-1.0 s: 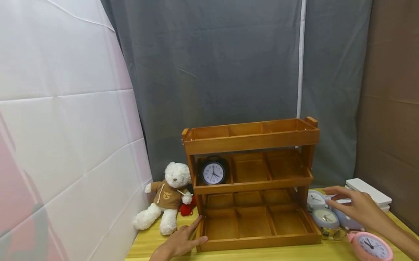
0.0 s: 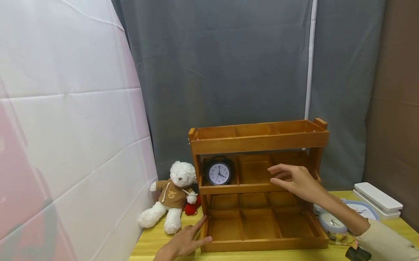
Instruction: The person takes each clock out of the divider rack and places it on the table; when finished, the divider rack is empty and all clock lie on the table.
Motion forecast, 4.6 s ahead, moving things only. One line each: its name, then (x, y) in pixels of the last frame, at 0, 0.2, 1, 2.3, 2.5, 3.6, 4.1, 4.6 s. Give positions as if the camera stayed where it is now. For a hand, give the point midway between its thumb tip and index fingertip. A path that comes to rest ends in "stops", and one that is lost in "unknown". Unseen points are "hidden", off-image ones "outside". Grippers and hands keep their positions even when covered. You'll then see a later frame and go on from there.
black twin-bell alarm clock: (219, 172) (219, 172) (219, 173) (227, 170) (234, 174) (281, 201) (317, 223) (346, 257)
right hand: (259, 176) (247, 171) (214, 165) (222, 160) (228, 164) (274, 190) (308, 212) (337, 246)

